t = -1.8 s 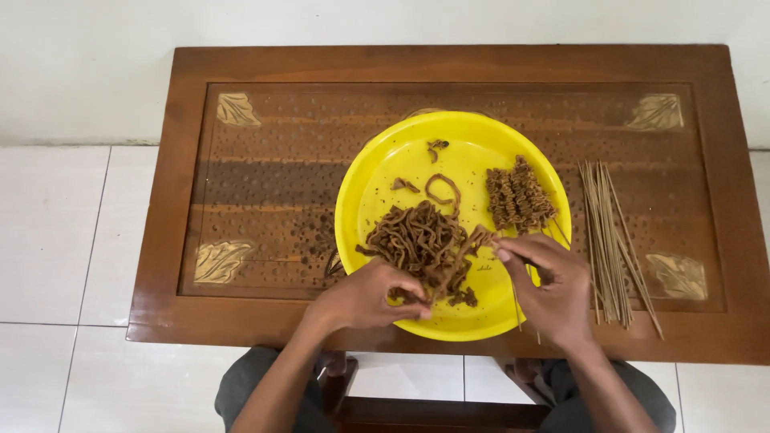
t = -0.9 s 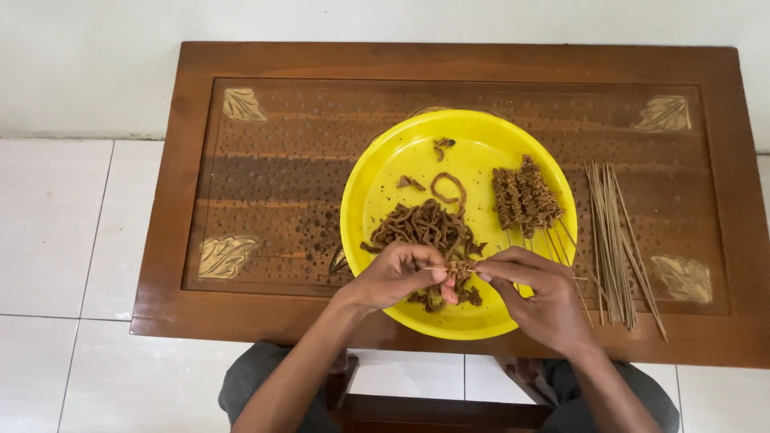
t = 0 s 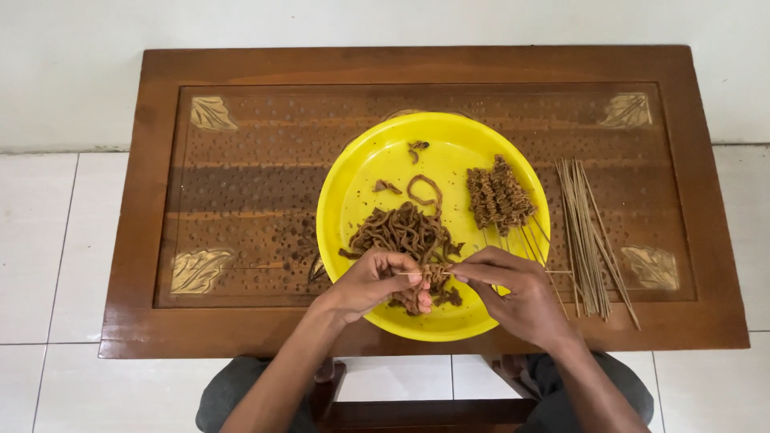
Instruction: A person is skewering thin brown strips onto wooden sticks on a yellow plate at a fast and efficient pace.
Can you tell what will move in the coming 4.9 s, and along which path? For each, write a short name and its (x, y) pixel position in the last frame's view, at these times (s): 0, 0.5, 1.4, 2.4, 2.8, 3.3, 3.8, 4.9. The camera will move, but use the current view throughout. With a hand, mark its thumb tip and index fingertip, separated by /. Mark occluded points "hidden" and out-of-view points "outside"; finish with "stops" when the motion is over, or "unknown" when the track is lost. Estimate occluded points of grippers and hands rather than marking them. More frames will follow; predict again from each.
thin wooden skewer: (484, 272) (487, 270) (485, 270) (497, 262) (519, 254) (538, 264) (524, 286) (493, 265)
thin brown food strip: (434, 275) (435, 272) (432, 275) (436, 278) (429, 274) (431, 260) (425, 260) (434, 260)
left hand: (426, 281)/(425, 289) (430, 286)/(430, 285) (428, 284)/(431, 292) (418, 299)/(417, 289) (407, 279)/(413, 274) (400, 259)/(399, 265) (400, 263)/(405, 255) (425, 273)/(426, 263)
right hand: (465, 279)/(445, 270) (466, 274)/(444, 265) (465, 278)/(444, 269) (474, 271)/(457, 272) (482, 262)/(459, 264) (481, 265)/(453, 264) (472, 264)/(446, 261) (469, 261)/(457, 257)

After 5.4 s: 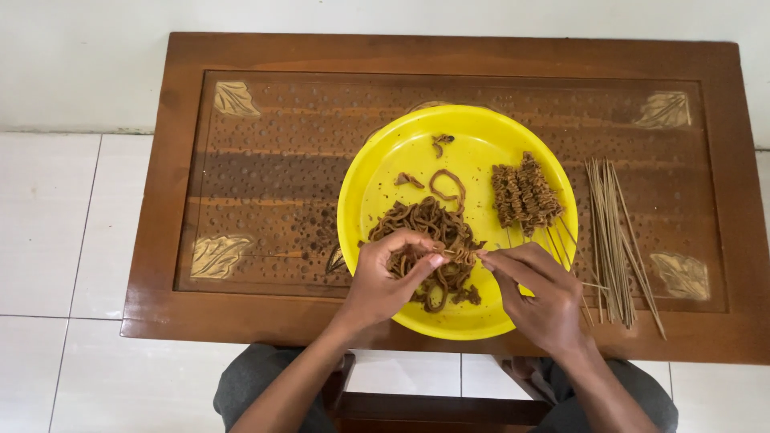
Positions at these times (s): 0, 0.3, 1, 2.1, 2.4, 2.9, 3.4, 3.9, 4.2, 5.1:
thin wooden skewer: (520, 267) (518, 265) (520, 266) (541, 264) (548, 261) (566, 261) (559, 279) (565, 269) (556, 265) (517, 268)
thin brown food strip: (458, 257) (458, 257) (460, 258) (455, 275) (457, 270) (458, 257) (452, 258) (455, 257) (452, 264) (453, 274)
left hand: (439, 258)/(437, 250) (439, 257)/(443, 258) (438, 257)/(437, 263) (428, 270)/(429, 282) (425, 265)/(428, 277) (421, 267)/(424, 260) (428, 263)/(433, 253) (419, 254)/(419, 256) (420, 265)/(423, 271) (426, 290)/(430, 282)
right hand: (493, 258)/(480, 257) (493, 259)/(480, 258) (494, 259)/(482, 257) (495, 269)/(480, 274) (500, 263)/(485, 270) (506, 256)/(488, 261) (502, 257)/(474, 258) (498, 259)/(483, 263) (500, 260)/(480, 264) (491, 272)/(478, 272)

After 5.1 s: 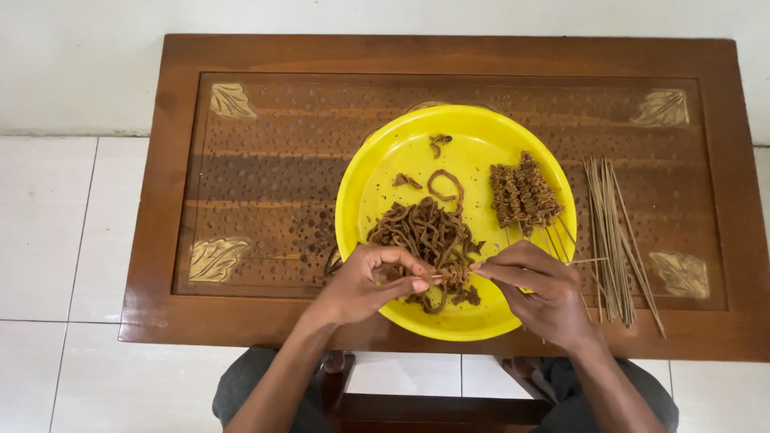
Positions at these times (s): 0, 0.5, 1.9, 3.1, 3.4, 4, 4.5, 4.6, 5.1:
thin wooden skewer: (516, 268) (513, 269) (510, 271) (564, 273) (552, 289) (526, 272) (534, 262) (533, 262) (513, 268)
thin brown food strip: (452, 274) (454, 275) (451, 279) (452, 255) (447, 252) (452, 262) (484, 248) (481, 249) (461, 265)
left hand: (425, 291)/(429, 282) (430, 284)/(435, 287) (427, 281)/(432, 287) (422, 262)/(419, 251) (426, 261)/(424, 251) (433, 274)/(445, 273) (432, 269)/(408, 269) (441, 272)/(411, 276) (441, 261)/(453, 285)
right hand: (490, 272)/(476, 273) (488, 273)/(476, 273) (483, 274)/(469, 276) (498, 262)/(477, 263) (489, 261)/(471, 259) (485, 266)/(481, 264) (515, 252)/(508, 253) (513, 254)/(505, 254) (490, 264)/(481, 263)

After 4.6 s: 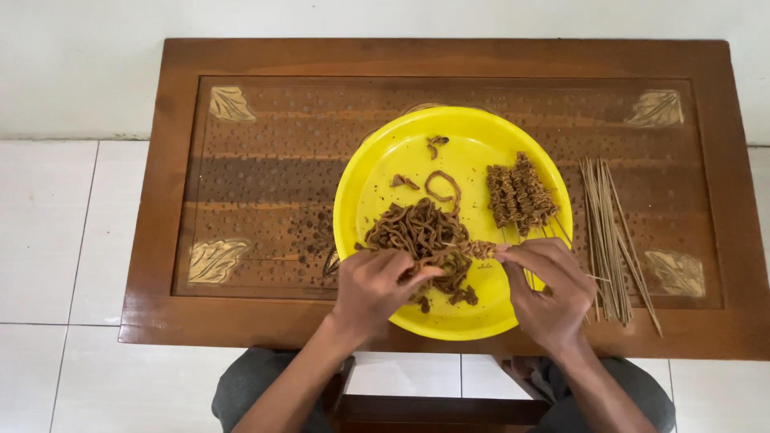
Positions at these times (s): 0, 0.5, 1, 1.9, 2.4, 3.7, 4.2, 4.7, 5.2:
thin wooden skewer: (527, 261) (508, 268) (501, 270) (501, 271) (502, 270) (553, 260) (562, 263) (543, 256) (525, 259)
thin brown food strip: (476, 249) (456, 265) (452, 272) (451, 281) (454, 279) (450, 261) (447, 262) (447, 273) (447, 276)
left hand: (437, 273)/(407, 276) (437, 261)/(449, 285) (437, 280)/(448, 288) (445, 309)/(434, 298) (440, 291)/(442, 301) (421, 269)/(424, 262) (416, 260)/(423, 263) (424, 283)/(414, 280) (420, 282)/(423, 286)
right hand: (508, 254)/(500, 254) (485, 263)/(476, 263) (483, 270)/(472, 268) (479, 274)/(470, 275) (483, 269)/(475, 274) (496, 258)/(478, 260) (486, 256)/(477, 259) (481, 269)/(476, 265) (485, 268)/(482, 264)

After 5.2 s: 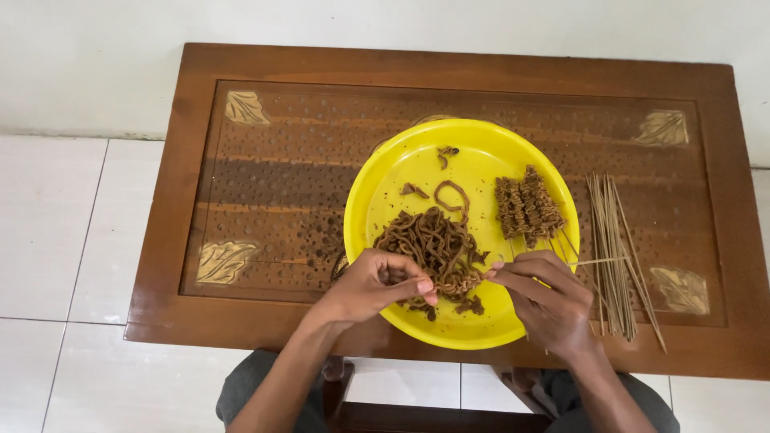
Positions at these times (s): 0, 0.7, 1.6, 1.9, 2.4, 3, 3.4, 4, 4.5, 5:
thin wooden skewer: (535, 269) (524, 271) (547, 270) (551, 273) (545, 297) (526, 283) (523, 282) (516, 277) (532, 274) (542, 293)
thin brown food strip: (458, 284) (458, 286) (457, 278) (458, 271) (448, 265) (457, 263) (460, 273) (462, 290) (456, 275) (449, 261)
left hand: (432, 289)/(434, 293) (435, 293)/(441, 296) (421, 273)/(439, 274) (419, 272)/(435, 271) (430, 268)/(425, 244) (433, 264)/(448, 278) (442, 279)/(436, 281) (442, 290)/(435, 293) (427, 274)/(435, 272) (425, 260)/(420, 261)
right hand: (495, 278)/(493, 274) (491, 283)/(489, 278) (499, 272)/(483, 276) (499, 270)/(481, 273) (486, 272)/(472, 272) (489, 268)/(485, 267) (481, 278)/(486, 273) (489, 290)/(485, 276) (489, 280)/(483, 265) (481, 274)/(473, 266)

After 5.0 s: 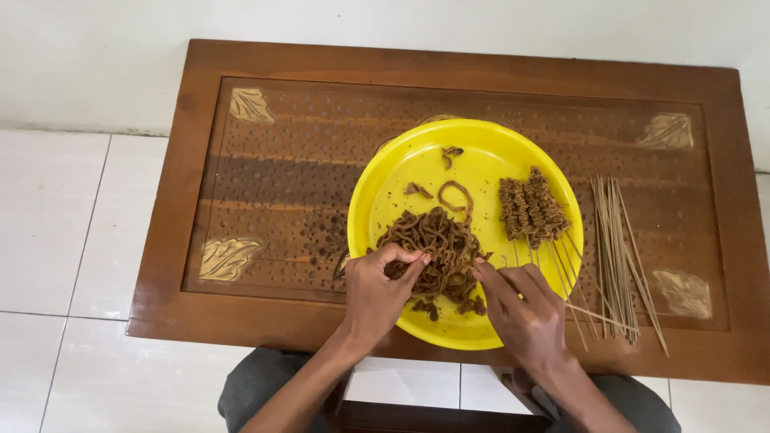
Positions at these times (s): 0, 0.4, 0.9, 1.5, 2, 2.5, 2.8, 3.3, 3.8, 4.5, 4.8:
thin wooden skewer: (546, 295) (541, 294) (531, 297) (552, 279) (526, 281) (516, 288) (532, 281) (566, 280) (548, 296) (539, 298) (539, 297)
thin brown food strip: (454, 261) (459, 262) (457, 263) (461, 261) (458, 287) (459, 294) (460, 285) (463, 266) (459, 266) (459, 260) (461, 259)
left hand: (429, 259)/(425, 260) (440, 270)/(441, 257) (434, 265)/(435, 268) (432, 268)/(428, 260) (434, 293)/(434, 292) (438, 299)/(438, 302) (439, 282)/(431, 289) (437, 271)/(438, 262) (442, 267)/(440, 262) (440, 263)/(431, 256) (438, 267)/(439, 258)
right hand: (484, 275)/(478, 266) (486, 273)/(484, 265) (480, 278)/(480, 266) (496, 273)/(492, 267) (488, 292)/(482, 282) (485, 298)/(473, 290) (493, 292)/(483, 282) (499, 268)/(489, 270) (490, 273)/(483, 270) stops

